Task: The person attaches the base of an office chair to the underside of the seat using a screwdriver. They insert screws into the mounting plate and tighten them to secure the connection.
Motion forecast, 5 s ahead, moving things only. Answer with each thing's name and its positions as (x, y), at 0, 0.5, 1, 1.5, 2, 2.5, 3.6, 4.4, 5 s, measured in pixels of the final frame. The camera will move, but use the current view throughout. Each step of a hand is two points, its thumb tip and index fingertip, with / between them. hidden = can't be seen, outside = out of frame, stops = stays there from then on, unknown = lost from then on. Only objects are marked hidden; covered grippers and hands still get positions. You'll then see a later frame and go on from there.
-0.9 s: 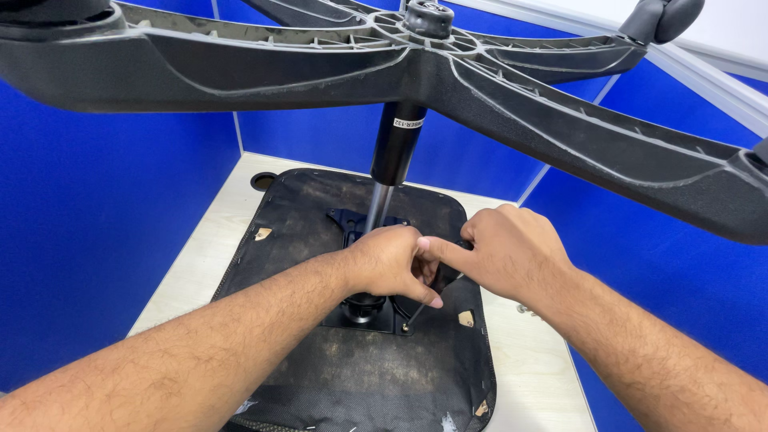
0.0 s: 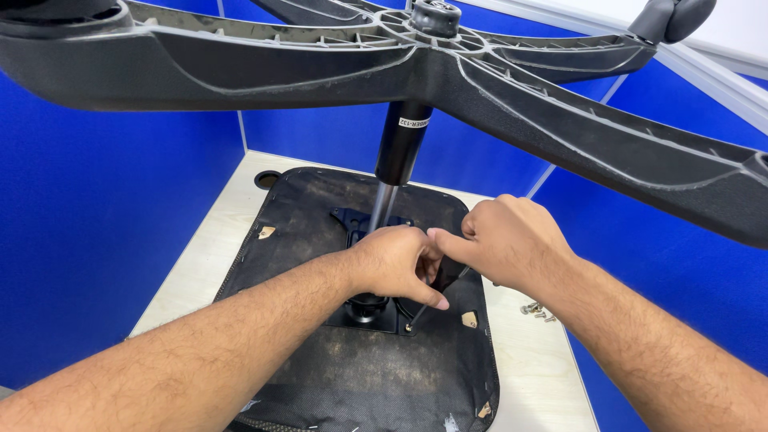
black-handled screwdriver: (445, 276) (449, 267) (446, 272) (447, 276) (448, 265) (502, 268) hidden hidden hidden
office chair seat with wheeled base: (376, 234) (376, 234) (376, 234) (376, 234) (376, 234) (376, 234) (376, 234) (437, 277) (427, 303)
left hand: (441, 310)/(423, 283) (440, 306)/(423, 284) (440, 307)/(422, 283) (437, 308)/(420, 287) (440, 312)/(424, 289) (436, 293)/(429, 241) (355, 334)/(324, 282) (357, 324)/(336, 270) (343, 345)/(308, 304)
right hand: (435, 237)/(490, 266) (458, 276)/(457, 243) (434, 254)/(489, 259) (433, 231)/(488, 268) (423, 262)/(465, 270) (471, 246)/(486, 248) (408, 349)/(426, 287) (415, 346)/(437, 291) (490, 284)/(508, 256)

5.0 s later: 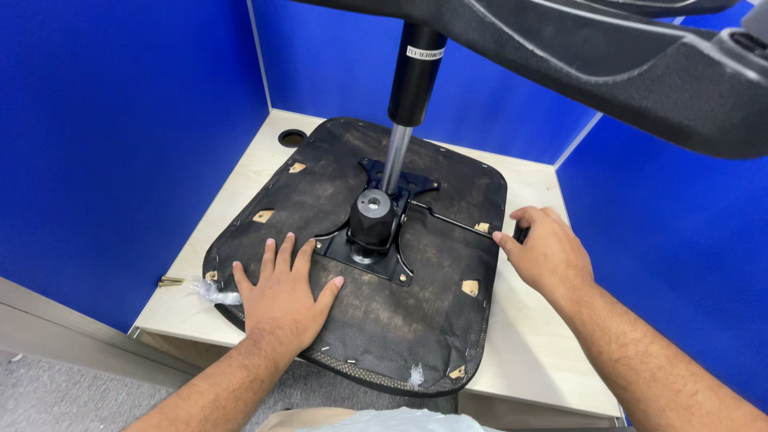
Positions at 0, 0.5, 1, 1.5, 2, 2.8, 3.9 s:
office chair seat with wheeled base: (388, 204) (408, 207) (402, 191) (394, 192) (387, 191) (376, 182) (357, 171)
left hand: (339, 281)/(310, 240) (331, 280)/(313, 238) (290, 242)/(290, 205) (288, 237)/(253, 195) (304, 245)/(265, 212) (298, 221)/(283, 188) (345, 191)/(327, 158)
right hand: (500, 236)/(524, 210) (524, 243)/(530, 240) (491, 269)/(502, 265) (491, 247)/(516, 227) (486, 258)/(527, 234) (485, 278)/(529, 252) (441, 220)/(469, 228)

